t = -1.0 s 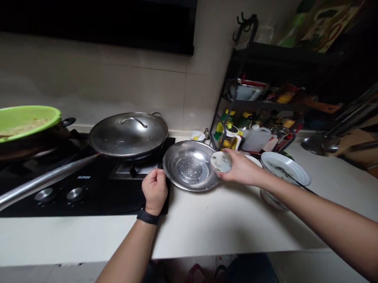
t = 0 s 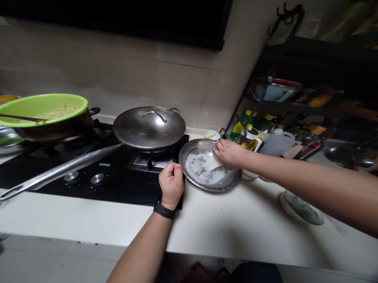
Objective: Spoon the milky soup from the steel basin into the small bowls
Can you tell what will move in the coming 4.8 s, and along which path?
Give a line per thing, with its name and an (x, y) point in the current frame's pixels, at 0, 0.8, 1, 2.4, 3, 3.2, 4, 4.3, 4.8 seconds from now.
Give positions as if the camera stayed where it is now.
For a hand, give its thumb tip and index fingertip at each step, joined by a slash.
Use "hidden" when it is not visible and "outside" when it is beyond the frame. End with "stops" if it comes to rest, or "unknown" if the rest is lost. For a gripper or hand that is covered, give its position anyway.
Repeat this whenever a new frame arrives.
small white bowl: (215, 161) (220, 149) (219, 150) (308, 228) (356, 235) (356, 223) (368, 229) stops
small white bowl: (302, 208) (302, 208) (302, 208) (302, 208) (302, 208) (302, 208) (298, 201) (298, 199) (289, 197)
right hand: (226, 164)/(215, 149) (213, 162)/(203, 157) (213, 164)/(203, 159) (302, 240)/(304, 207) (347, 240)/(361, 225) (345, 226)/(348, 212) (284, 205)/(307, 192) (283, 202)/(304, 190) (278, 201)/(296, 185)

